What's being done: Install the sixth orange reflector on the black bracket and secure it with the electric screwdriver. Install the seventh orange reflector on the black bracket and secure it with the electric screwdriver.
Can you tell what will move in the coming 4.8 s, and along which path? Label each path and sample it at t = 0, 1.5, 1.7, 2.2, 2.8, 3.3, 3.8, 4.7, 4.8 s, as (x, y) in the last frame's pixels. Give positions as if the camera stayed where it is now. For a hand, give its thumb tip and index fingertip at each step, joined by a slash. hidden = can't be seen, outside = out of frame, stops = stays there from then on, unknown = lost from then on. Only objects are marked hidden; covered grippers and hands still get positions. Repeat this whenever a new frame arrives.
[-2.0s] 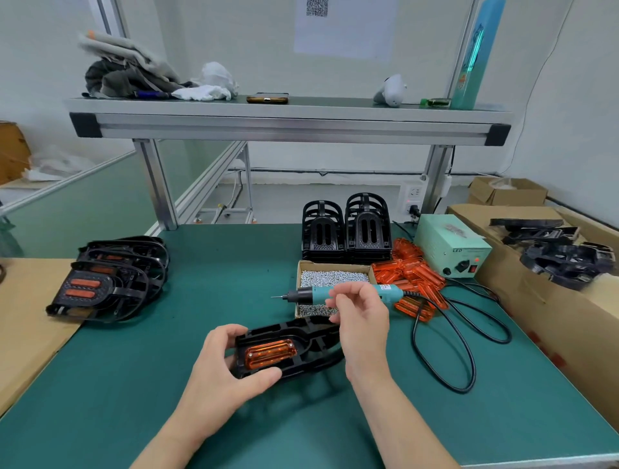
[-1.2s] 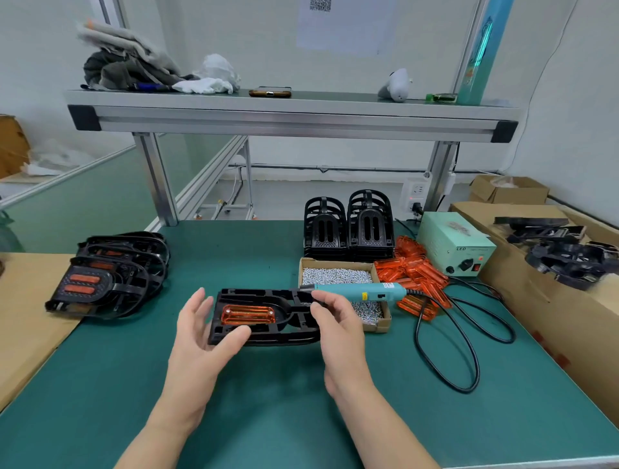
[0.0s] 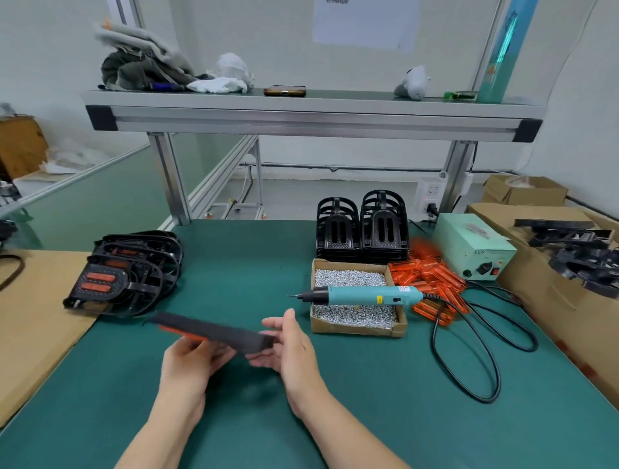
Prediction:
black bracket with orange reflector fitted: (213, 333) (111, 290) (105, 294) (88, 300) stops
left hand: (220, 337)/(227, 334) (119, 311)/(115, 318) (104, 312)/(108, 320) (107, 309)/(109, 348) (145, 326)/(118, 313) (145, 335)/(106, 308) (269, 322)/(274, 326) (283, 330)/(285, 340) (283, 330)/(285, 340)
right hand: (286, 309)/(259, 324) (272, 335)/(261, 329) (271, 335)/(259, 329) (270, 334)/(260, 329) (270, 335)/(259, 329) (272, 334)/(260, 329) (286, 323)/(279, 321) (343, 228)/(339, 227) (354, 227)/(354, 228)

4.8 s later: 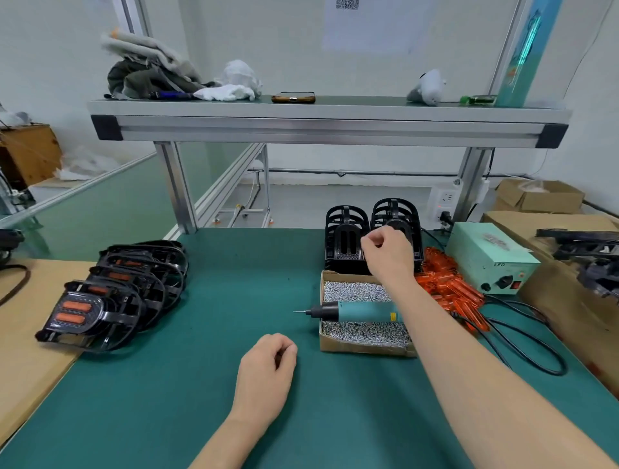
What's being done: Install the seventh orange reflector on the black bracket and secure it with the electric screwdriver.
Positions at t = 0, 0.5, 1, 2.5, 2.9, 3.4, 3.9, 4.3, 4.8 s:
black plastic bracket: (398, 219) (390, 221) (391, 222) (354, 315) (339, 353) (318, 349) (320, 373) (323, 391) (329, 400)
left hand: (290, 348)/(293, 359) (289, 348)/(292, 359) (290, 348)/(293, 359) (284, 334)/(295, 345) (296, 337)/(297, 340) (271, 339)/(270, 345) (276, 348)/(283, 322) (279, 361)/(292, 347) (274, 357)/(291, 351)
right hand: (366, 238)/(365, 240) (391, 242)/(403, 227) (399, 246)/(410, 234) (326, 335)/(330, 321) (311, 355)/(310, 346) (340, 355)/(333, 342) (373, 340)/(362, 328) (369, 357)/(360, 347) (401, 340)/(402, 322)

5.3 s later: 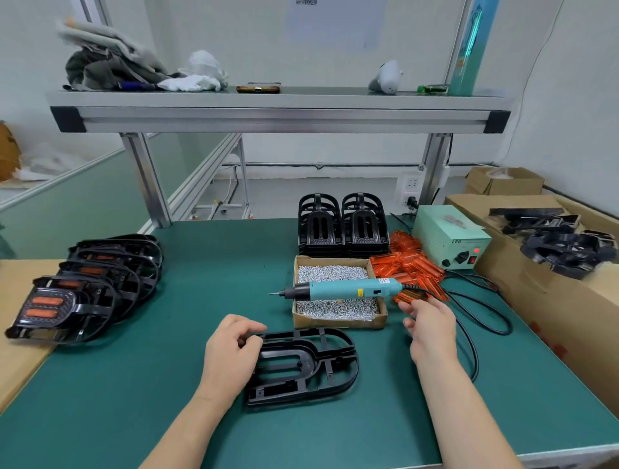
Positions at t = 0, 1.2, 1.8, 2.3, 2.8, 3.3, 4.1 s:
orange reflector: (408, 298) (408, 298) (413, 301) (421, 293) (419, 282) (341, 279) (290, 307)
left hand: (250, 339)/(267, 332) (252, 339)/(267, 334) (251, 341)/(267, 334) (252, 341)/(267, 335) (252, 340)/(267, 333) (253, 339)/(267, 331) (280, 329)/(261, 287)
right hand: (414, 307)/(419, 296) (431, 320)/(424, 306) (410, 310)/(417, 306) (409, 295)/(417, 286) (408, 282)/(420, 271) (343, 292)/(349, 278) (308, 316)/(303, 287)

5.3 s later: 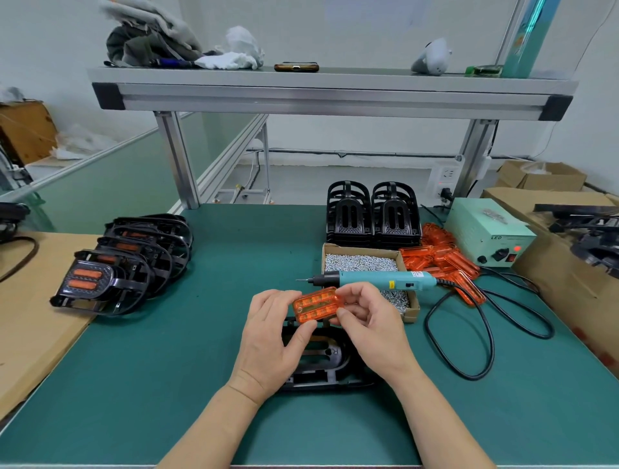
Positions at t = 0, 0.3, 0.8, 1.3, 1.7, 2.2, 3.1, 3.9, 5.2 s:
orange reflector: (317, 306) (317, 307) (320, 312) (322, 312) (318, 320) (305, 350) (307, 351) stops
left hand: (311, 316)/(301, 295) (309, 316)/(298, 295) (312, 318)/(302, 296) (314, 322)/(305, 294) (252, 301)/(269, 297) (287, 330)/(294, 330) (291, 340)/(302, 351) (282, 345)/(293, 346) (292, 348)/(297, 348)
right hand: (339, 311)/(335, 297) (340, 313)/(335, 300) (342, 310)/(338, 306) (341, 315)/(341, 309) (337, 320)/(339, 318) (319, 338)/(319, 338) (321, 346)/(323, 345) stops

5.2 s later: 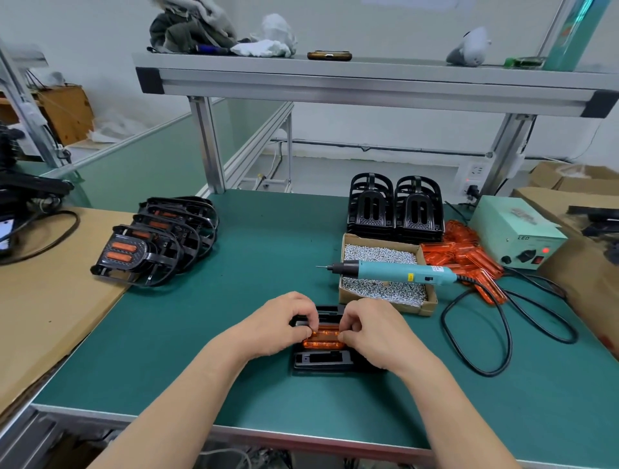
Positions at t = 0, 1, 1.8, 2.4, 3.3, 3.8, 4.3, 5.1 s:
orange reflector: (324, 337) (328, 333) (355, 341) stops
teal electric screwdriver: (394, 273) (393, 272) (430, 255) (455, 251) (462, 258) (443, 261) (442, 265) (438, 274)
small silver screw: hidden hidden hidden hidden (356, 279) (349, 306) (349, 314) (353, 311)
left hand: (309, 330)/(314, 329) (335, 367)/(341, 332) (353, 299)/(356, 277) (357, 282)/(360, 284) (351, 283)/(351, 277) (349, 308)/(345, 307) (348, 320)/(345, 318) (348, 316)/(352, 317)
right hand: (337, 329)/(340, 332) (384, 265)/(386, 266) (433, 235)/(420, 243) (440, 229)/(446, 231) (447, 228)/(450, 235) (424, 234)/(432, 239) (425, 234)/(435, 243) (424, 245)/(429, 251)

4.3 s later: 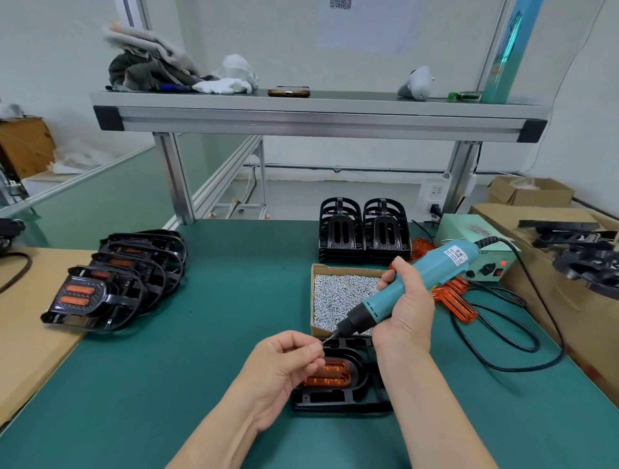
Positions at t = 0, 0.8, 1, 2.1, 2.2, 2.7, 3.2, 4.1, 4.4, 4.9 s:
teal electric screwdriver: (408, 287) (406, 296) (412, 294) (401, 283) (402, 283) (397, 283) (394, 283) (384, 283) (388, 281) (389, 281)
left hand: (321, 351)/(318, 349) (321, 346)/(324, 348) (331, 351)/(331, 340) (332, 378)/(337, 373) stops
right hand: (390, 258)/(400, 266) (390, 268)/(395, 274) (394, 266)/(401, 273) (370, 271)/(378, 278) (371, 271)/(377, 278) (366, 271)/(373, 278) (363, 271)/(370, 278) (348, 277)/(355, 282) (354, 272)/(360, 280) (352, 275)/(361, 288)

